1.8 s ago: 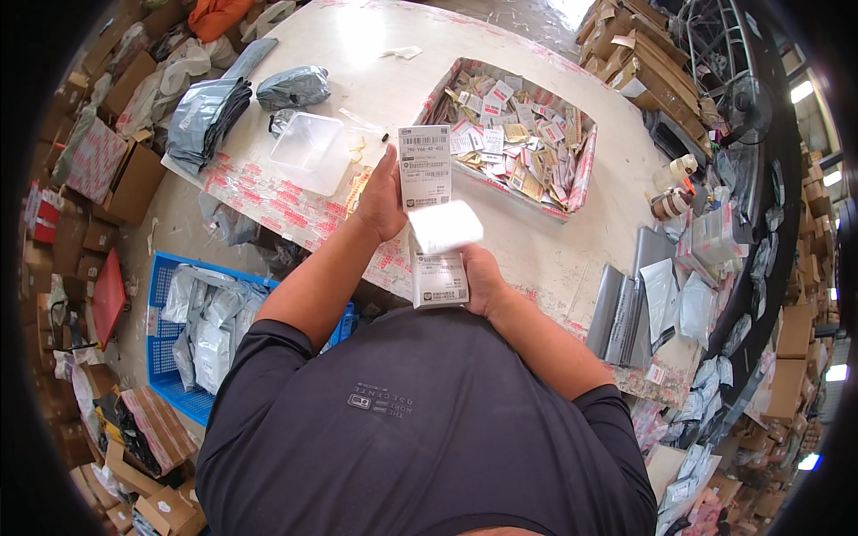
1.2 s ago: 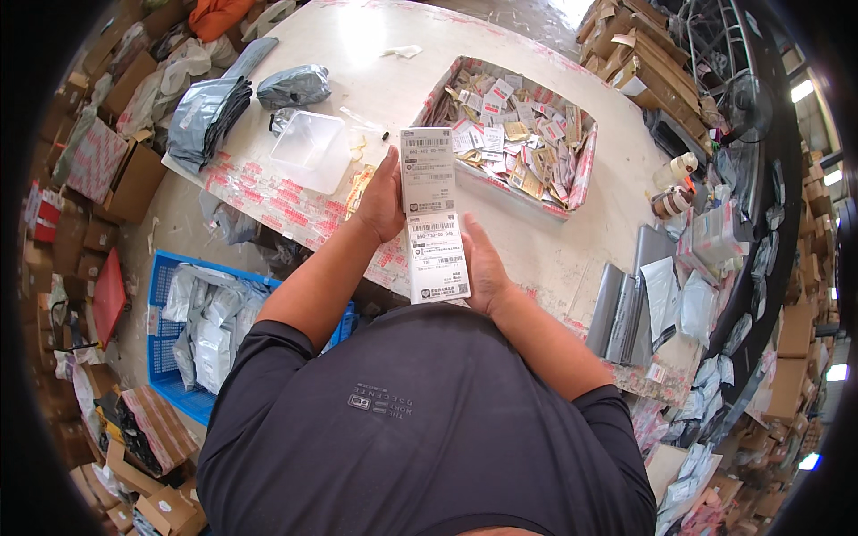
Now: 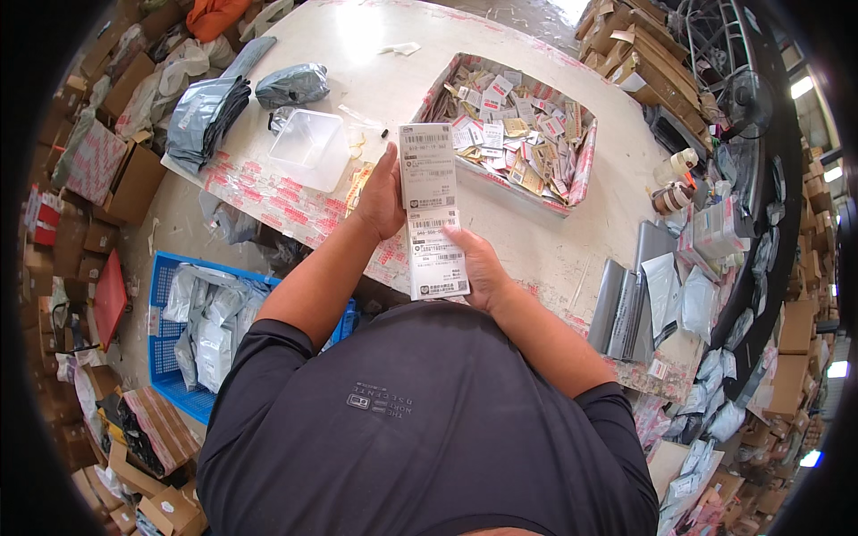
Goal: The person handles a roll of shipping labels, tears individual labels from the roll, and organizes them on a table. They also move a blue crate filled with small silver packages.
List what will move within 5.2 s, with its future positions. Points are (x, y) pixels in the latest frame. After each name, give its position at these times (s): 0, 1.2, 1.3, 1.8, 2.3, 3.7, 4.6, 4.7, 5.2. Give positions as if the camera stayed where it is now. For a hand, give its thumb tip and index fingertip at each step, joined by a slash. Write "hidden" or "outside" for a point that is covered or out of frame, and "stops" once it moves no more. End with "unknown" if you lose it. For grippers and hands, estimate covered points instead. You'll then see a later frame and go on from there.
right hand: (454, 220)/(423, 227) (463, 217)/(424, 225) (458, 219)/(424, 227) (467, 217)/(426, 220) (460, 228)/(425, 231) (463, 220)/(429, 225) (461, 228)/(429, 230) (469, 210)/(428, 220) (465, 213)/(430, 220)

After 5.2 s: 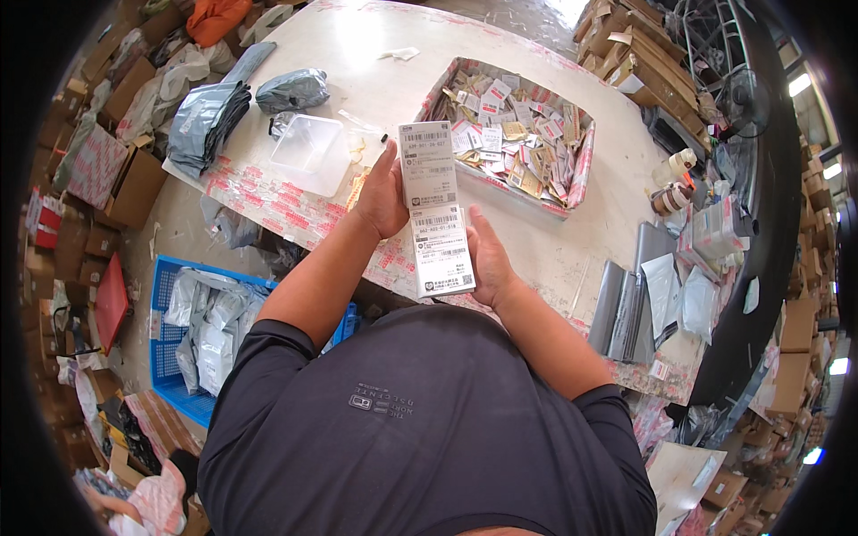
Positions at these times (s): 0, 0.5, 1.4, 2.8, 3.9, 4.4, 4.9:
right hand: (463, 215)/(429, 222) (459, 216)/(429, 223) (461, 213)/(427, 222) (461, 214)/(428, 225) (448, 233)/(425, 240) (450, 234)/(425, 241) (447, 242)/(428, 246)

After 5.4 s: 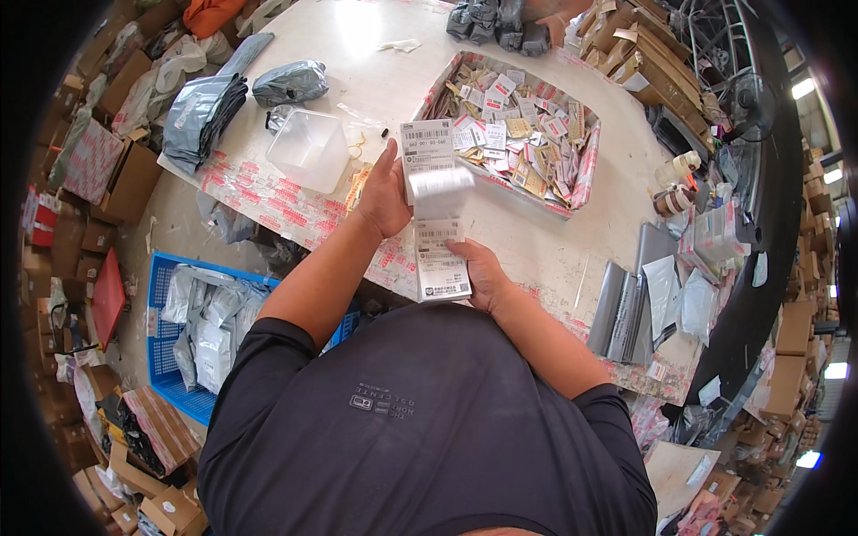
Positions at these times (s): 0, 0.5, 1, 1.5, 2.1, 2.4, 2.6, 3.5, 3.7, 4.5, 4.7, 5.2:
folded stack of white shipping labels: (434, 209) (438, 200) (446, 197) (457, 186) (468, 187) (473, 192) stops
left hand: (388, 140)/(437, 148) (405, 141)/(446, 153) (416, 139)/(453, 149) (427, 126)/(462, 135) (442, 132)/(476, 142) stops
right hand: (447, 240)/(428, 242) (471, 237)/(463, 236) (469, 229)/(458, 227) (477, 218)/(457, 219) (494, 211)/(489, 206) (477, 227)/(469, 225) (479, 232)/(473, 225) (489, 221)/(476, 218) (479, 228)/(470, 227) (490, 216)/(472, 216) (484, 225)/(469, 224) (483, 227)/(467, 226)

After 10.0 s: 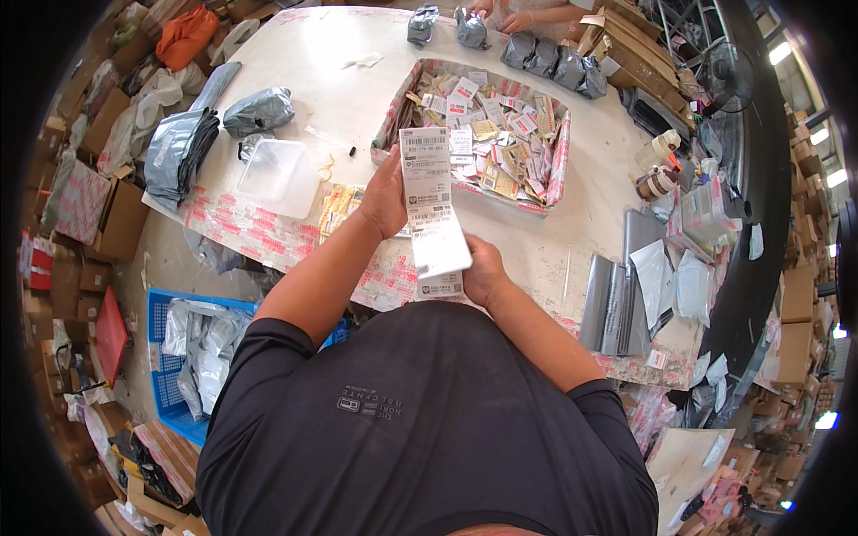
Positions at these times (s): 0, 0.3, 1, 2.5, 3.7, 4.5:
folded stack of white shipping labels: (430, 206) (430, 207) (432, 227) (361, 216) (331, 260) (415, 236)
torn-off stack of white shipping labels: hidden hidden hidden (440, 261) (434, 228) hidden
left hand: (392, 146)/(433, 152) (406, 152)/(433, 155) (402, 170)/(431, 174) (349, 215)/(360, 210) (322, 258)/(334, 253) (390, 222)/(426, 222)
right hand: (460, 227)/(433, 232) (466, 216)/(430, 226) (453, 229)/(432, 233) (449, 237)/(455, 233) (444, 262)/(452, 227) (433, 256)/(442, 229)

